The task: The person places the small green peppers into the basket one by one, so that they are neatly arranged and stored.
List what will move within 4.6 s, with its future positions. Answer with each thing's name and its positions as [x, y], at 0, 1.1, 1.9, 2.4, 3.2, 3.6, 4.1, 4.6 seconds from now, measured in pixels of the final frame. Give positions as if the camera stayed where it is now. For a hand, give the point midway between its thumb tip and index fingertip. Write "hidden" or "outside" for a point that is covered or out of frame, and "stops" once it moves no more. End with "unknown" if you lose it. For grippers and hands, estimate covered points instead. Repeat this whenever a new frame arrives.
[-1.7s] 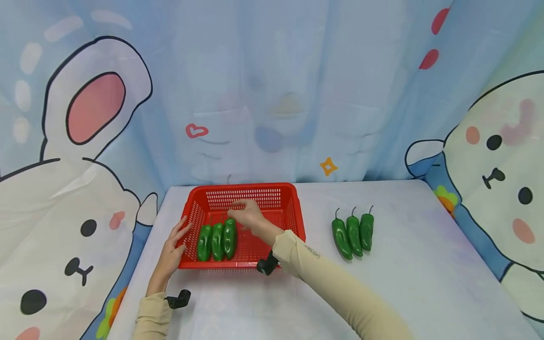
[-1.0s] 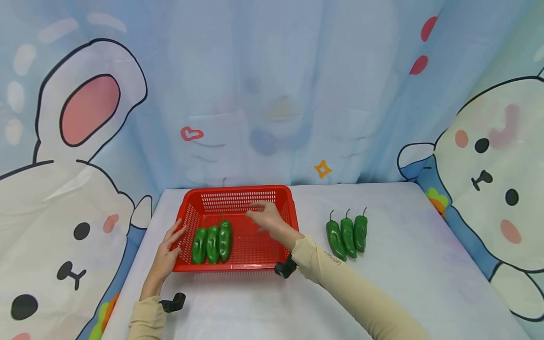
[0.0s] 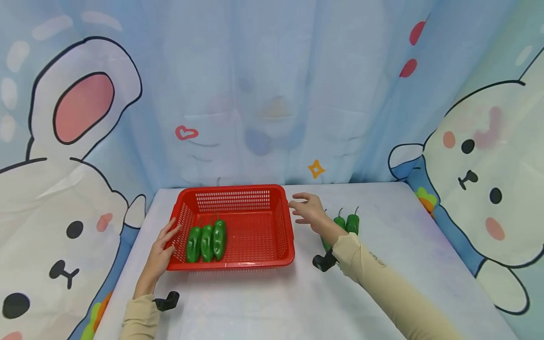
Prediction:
right hand: [306, 198] [371, 216] [369, 226] [368, 226] [367, 226] [367, 222] [369, 219] [363, 213]

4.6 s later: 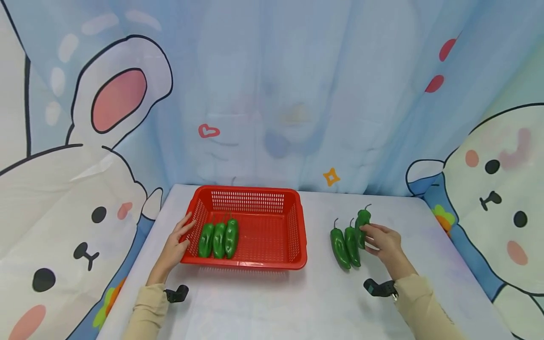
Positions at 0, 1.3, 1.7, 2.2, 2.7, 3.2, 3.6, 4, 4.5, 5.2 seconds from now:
small green pepper: [362, 228] [310, 205] [275, 205] [251, 219] [245, 234] [243, 237] stops
right hand: [377, 224] [327, 201] [292, 201] [267, 214] [262, 230] [262, 234] [260, 235] [260, 235] [263, 220] [291, 195]

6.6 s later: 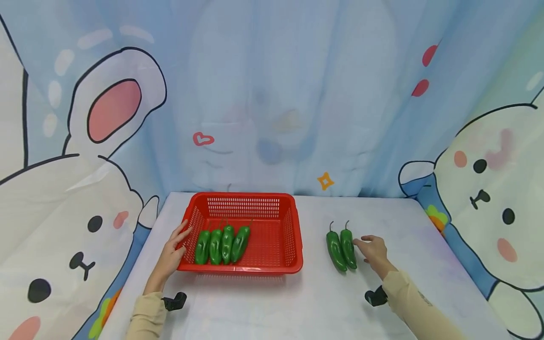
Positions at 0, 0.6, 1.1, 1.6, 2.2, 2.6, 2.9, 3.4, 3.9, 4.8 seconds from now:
small green pepper: [347, 248] [347, 247] [346, 248] [348, 246] [352, 233] [337, 214] [304, 201] [274, 204] [265, 210] [258, 241]
right hand: [372, 237] [364, 239] [360, 240] [363, 237] [370, 227] [353, 206] [323, 196] [293, 197] [283, 203] [275, 232]

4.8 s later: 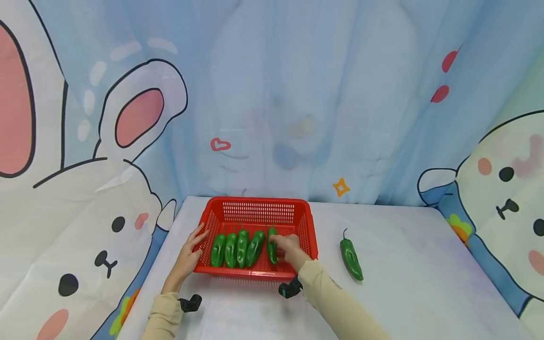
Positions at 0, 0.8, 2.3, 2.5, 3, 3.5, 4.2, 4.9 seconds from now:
small green pepper: [350, 259] [350, 259] [350, 259] [350, 259] [353, 254] [352, 254] [348, 250] [344, 233]
right hand: [290, 237] [283, 240] [366, 236] [369, 240] [364, 246] [364, 247] [362, 244] [360, 226]

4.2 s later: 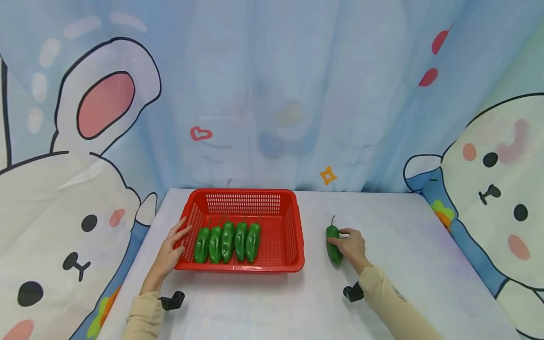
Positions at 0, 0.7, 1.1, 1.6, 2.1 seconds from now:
small green pepper: [333, 245] [328, 225] [313, 211] [268, 213] [261, 228]
right hand: [349, 234] [347, 216] [332, 202] [288, 204] [280, 220]

